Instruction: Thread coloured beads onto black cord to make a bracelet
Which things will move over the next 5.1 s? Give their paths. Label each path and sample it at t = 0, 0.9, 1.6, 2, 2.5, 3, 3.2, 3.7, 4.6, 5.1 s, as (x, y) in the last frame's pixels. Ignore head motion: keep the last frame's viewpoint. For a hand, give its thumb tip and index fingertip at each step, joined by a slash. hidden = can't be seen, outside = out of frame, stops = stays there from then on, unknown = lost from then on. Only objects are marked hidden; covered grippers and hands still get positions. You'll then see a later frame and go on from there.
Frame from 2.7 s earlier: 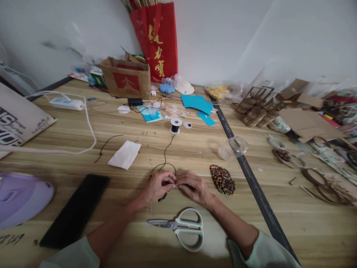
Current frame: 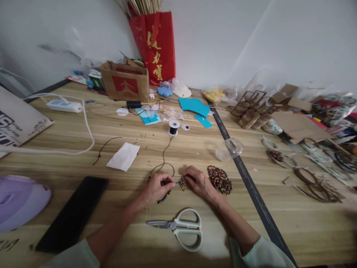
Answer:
right hand: (185, 177)/(182, 178) (186, 178)/(178, 176) (183, 179)/(178, 180) (183, 179)/(179, 181) (182, 179)/(179, 181) (184, 180)/(179, 180) (183, 181)/(179, 182) (182, 182)/(179, 183) (181, 184)/(178, 185) (180, 185)/(178, 185)

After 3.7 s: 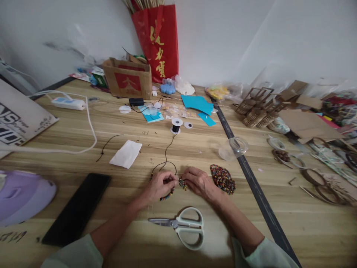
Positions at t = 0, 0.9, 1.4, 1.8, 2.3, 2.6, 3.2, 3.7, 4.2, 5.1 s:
right hand: (185, 180)/(182, 182) (183, 182)/(180, 184) (182, 184)/(181, 184) (182, 184)/(180, 184) (181, 185)/(179, 186) (181, 186)/(179, 187) (181, 186)/(181, 187) (182, 186)/(180, 188) (183, 186)/(181, 187) (192, 172)/(189, 174)

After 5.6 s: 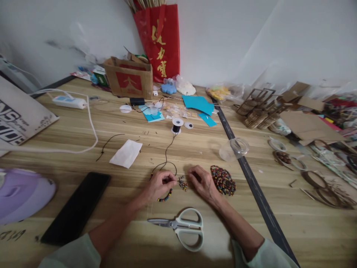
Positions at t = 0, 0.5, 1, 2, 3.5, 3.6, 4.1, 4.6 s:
right hand: (190, 175)/(188, 176) (187, 178)/(186, 180) (185, 181)/(182, 181) (182, 185)/(178, 185) stops

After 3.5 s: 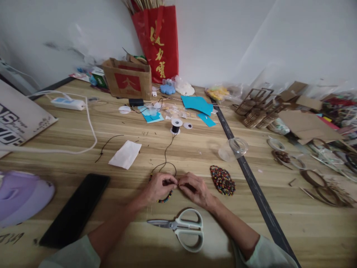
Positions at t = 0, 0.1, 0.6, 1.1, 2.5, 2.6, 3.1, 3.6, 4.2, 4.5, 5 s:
black cord strung with coloured beads: (166, 199) (166, 199) (166, 200) (166, 197) (160, 197) (159, 198) (159, 197) (163, 193) (168, 186) (172, 184) (173, 190)
left hand: (176, 186)/(177, 187) (176, 187)/(177, 187) (176, 188)/(177, 186) (174, 186)/(178, 185) (166, 171)/(167, 172) (159, 164)/(161, 166) (154, 173)/(154, 174) (162, 170)/(159, 173) (168, 173)/(165, 177) (172, 175)/(169, 179) (175, 185)/(170, 183)
right hand: (181, 188)/(178, 187) (181, 188)/(178, 188) (180, 188)/(177, 188) (182, 186)/(178, 186) (176, 188)/(173, 188) (175, 189)/(172, 189) (175, 190)/(170, 189) (176, 187)/(172, 189) (178, 189)/(174, 192) (177, 190)/(174, 192) (176, 192)/(174, 188)

